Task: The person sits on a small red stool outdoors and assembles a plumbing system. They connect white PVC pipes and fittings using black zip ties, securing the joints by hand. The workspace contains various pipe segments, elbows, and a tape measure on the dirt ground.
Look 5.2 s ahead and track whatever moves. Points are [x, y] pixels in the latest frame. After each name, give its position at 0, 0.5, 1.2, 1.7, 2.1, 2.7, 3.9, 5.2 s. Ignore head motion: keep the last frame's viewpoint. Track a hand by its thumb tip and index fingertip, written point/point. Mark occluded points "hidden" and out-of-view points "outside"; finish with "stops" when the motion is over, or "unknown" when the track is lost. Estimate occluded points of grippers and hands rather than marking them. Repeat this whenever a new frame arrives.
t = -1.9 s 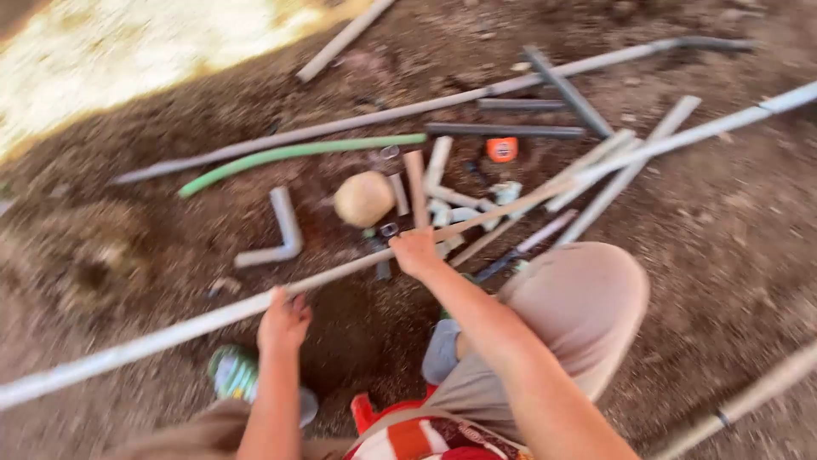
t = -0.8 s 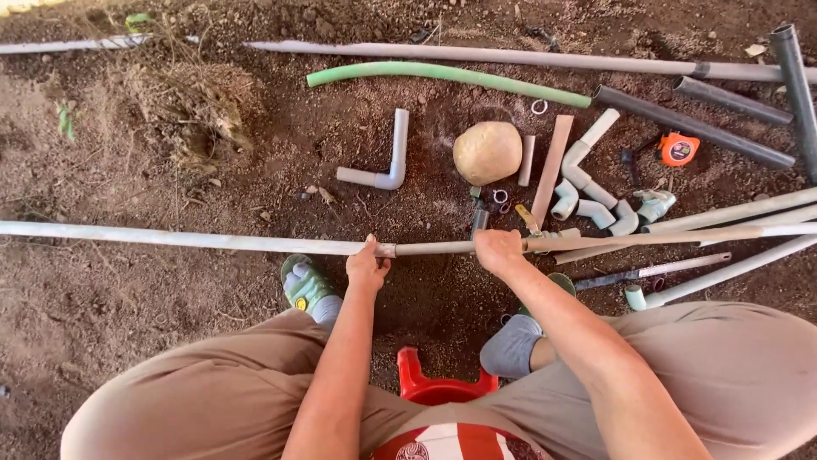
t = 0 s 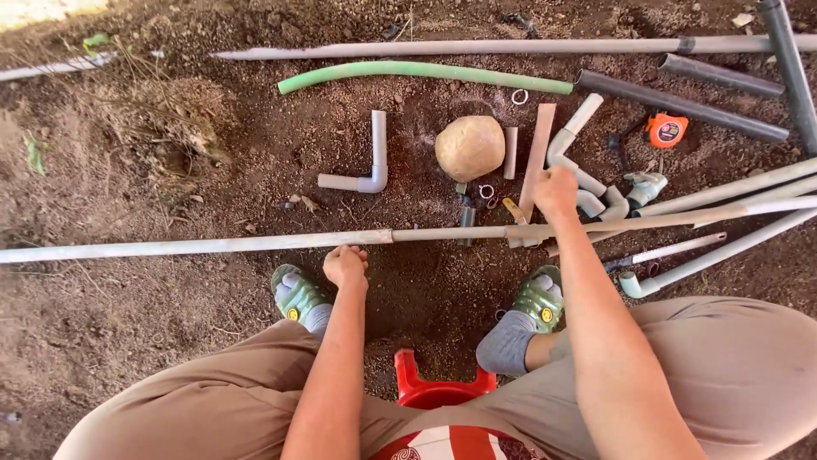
black rubber tie strip: [614, 144] [614, 144] [614, 144] [614, 144] [608, 145] [500, 68] [437, 288] [446, 248]
left hand: [345, 245]/[346, 246] [352, 236]/[356, 223] [357, 272]/[350, 227] [341, 293]/[335, 248] [352, 293]/[340, 252] [366, 232]/[363, 201] [428, 277]/[440, 261] [427, 244]/[437, 245]
right hand: [536, 177]/[536, 183] [546, 114]/[539, 116] [547, 158]/[542, 198] [684, 146]/[673, 154] [611, 144]/[612, 142] [504, 77]/[509, 73] [453, 281]/[447, 269] [463, 267]/[442, 222]

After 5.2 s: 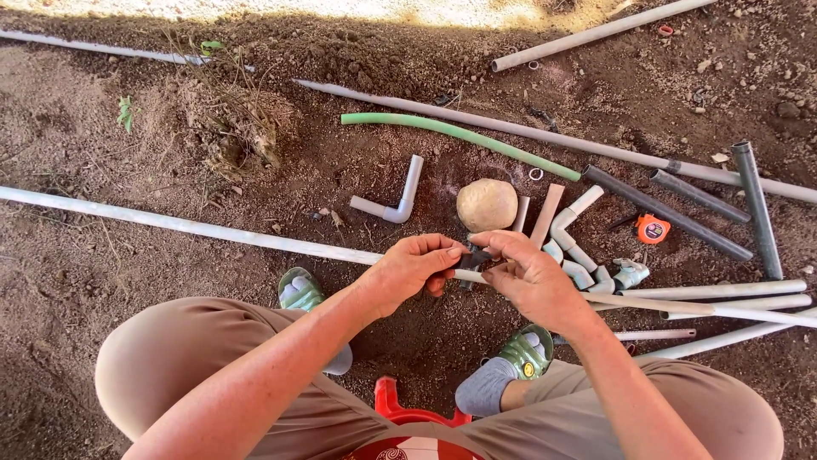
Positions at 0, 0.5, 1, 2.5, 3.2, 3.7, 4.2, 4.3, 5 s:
long joined white PVC pipe: [428, 267] [428, 267] [428, 267] [428, 267] [428, 267] [402, 263] [390, 236] [383, 233] [375, 272]
black rubber tie strip: [472, 257] [463, 260] [462, 259] [493, 237] [409, 264] [345, 245] [349, 279] [361, 270] [380, 277]
left hand: [457, 251]/[463, 256] [453, 246]/[458, 248] [454, 243]/[460, 245] [443, 253]/[435, 220] [412, 273]/[412, 267] [349, 249]/[354, 250] [354, 279]/[355, 280] [366, 272]/[365, 272] [388, 269]/[387, 268]
right hand: [483, 276]/[474, 236] [489, 265]/[486, 255] [467, 280]/[463, 256] [516, 251]/[512, 246] [415, 267]/[415, 261] [410, 279]/[411, 253] [398, 257]/[391, 231] [395, 252]/[386, 226] [385, 290]/[380, 250]

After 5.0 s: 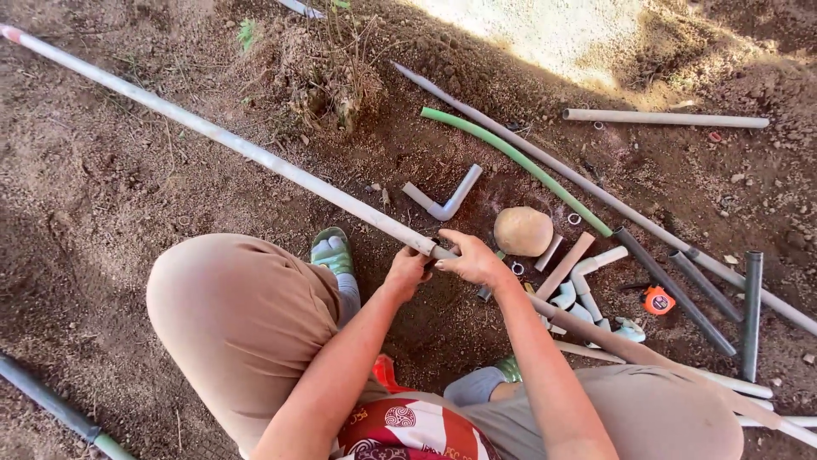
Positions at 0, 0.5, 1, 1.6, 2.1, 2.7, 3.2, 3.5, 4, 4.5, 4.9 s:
left hand: [436, 252]/[434, 250] [428, 256]/[430, 255] [429, 269]/[426, 270] [445, 237]/[441, 250] [438, 228]/[433, 239] [433, 228]/[415, 233] [435, 230]/[418, 231] [436, 229]/[419, 236] [429, 214]/[421, 221] [421, 265]/[414, 250] [427, 267]/[421, 261]
right hand: [438, 266]/[439, 231] [438, 260]/[434, 236] [435, 257]/[433, 235] [438, 263]/[435, 244] [435, 264]/[433, 245] [437, 262]/[434, 243] [436, 261]/[436, 240] [438, 263]/[436, 243] [435, 267]/[430, 245] stops

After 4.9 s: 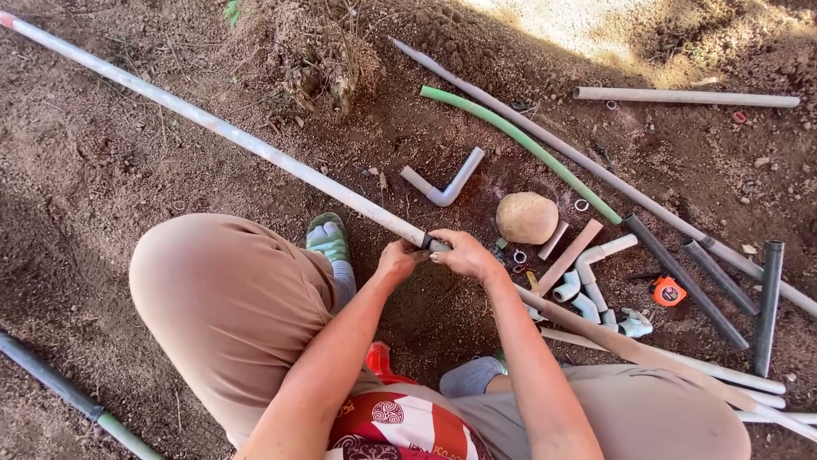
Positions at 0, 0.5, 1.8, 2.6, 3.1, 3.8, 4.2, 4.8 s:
long joined white PVC pipe: [425, 241] [426, 236] [432, 234] [428, 242] [425, 245] [418, 243] [393, 211] [351, 181]
left hand: [424, 255]/[419, 248] [426, 260]/[425, 261] [447, 221]/[441, 234] [437, 210]/[426, 219] [435, 255]/[427, 249] [422, 234]/[417, 238] [400, 209]/[398, 224] [332, 201]/[320, 188]
right hand: [430, 257]/[425, 234] [433, 250]/[428, 228] [442, 255]/[438, 244] [437, 261]/[432, 244] [441, 262]/[425, 238] [449, 254]/[450, 236] [626, 263]/[624, 276] outside

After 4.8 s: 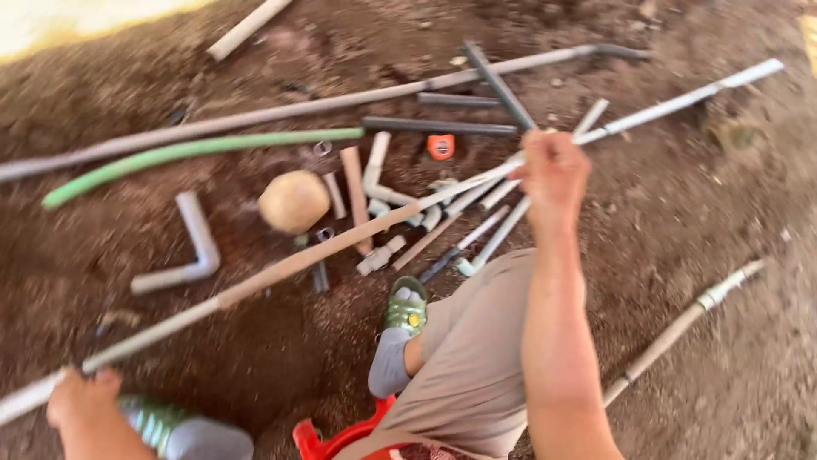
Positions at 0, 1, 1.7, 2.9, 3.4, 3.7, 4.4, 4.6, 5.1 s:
left hand: [115, 378]/[90, 380] [98, 303]/[111, 297] [173, 369]/[171, 312] [157, 385]/[151, 326] [169, 366]/[163, 316] [181, 351]/[175, 310] [194, 360]/[179, 324] [194, 357]/[178, 323] [192, 336]/[180, 311]
right hand: [529, 136]/[527, 144] [331, 302]/[336, 306] [374, 307]/[362, 313] [383, 246]/[380, 239] [375, 246]/[374, 245] [350, 223]/[352, 226] [380, 245]/[382, 239] [384, 246]/[385, 244] [318, 215]/[321, 217]

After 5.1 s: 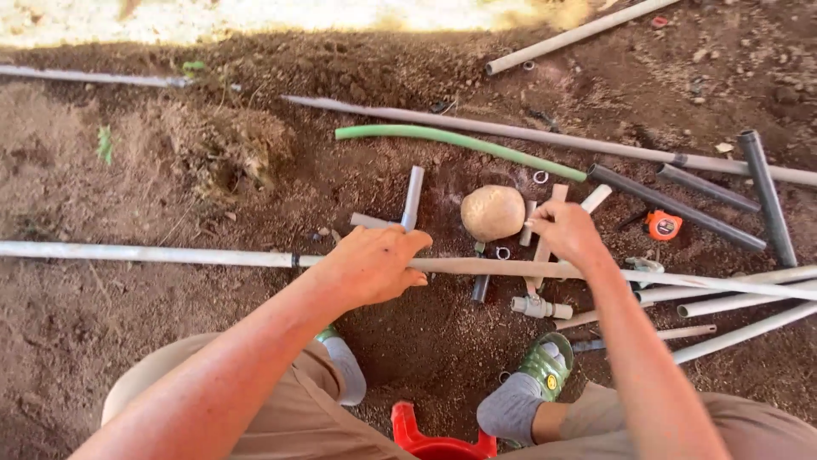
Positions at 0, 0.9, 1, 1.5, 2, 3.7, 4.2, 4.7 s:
thin black tie strip: hidden hidden hidden [522, 262] [547, 227] hidden hidden hidden
black rubber tie strip: [440, 105] [440, 105] [440, 105] [440, 105] [440, 105] hidden [457, 113] [565, 215]
left hand: [426, 275]/[419, 251] [427, 283]/[424, 253] [427, 286]/[423, 258] [434, 283]/[424, 267] [489, 248]/[477, 249] unknown
right hand: [530, 230]/[529, 233] [554, 280]/[556, 286] [545, 285]/[552, 290] [541, 251]/[538, 253] [578, 210]/[570, 209] [439, 113]/[442, 113] [471, 102]/[470, 110] [596, 214]/[590, 207]

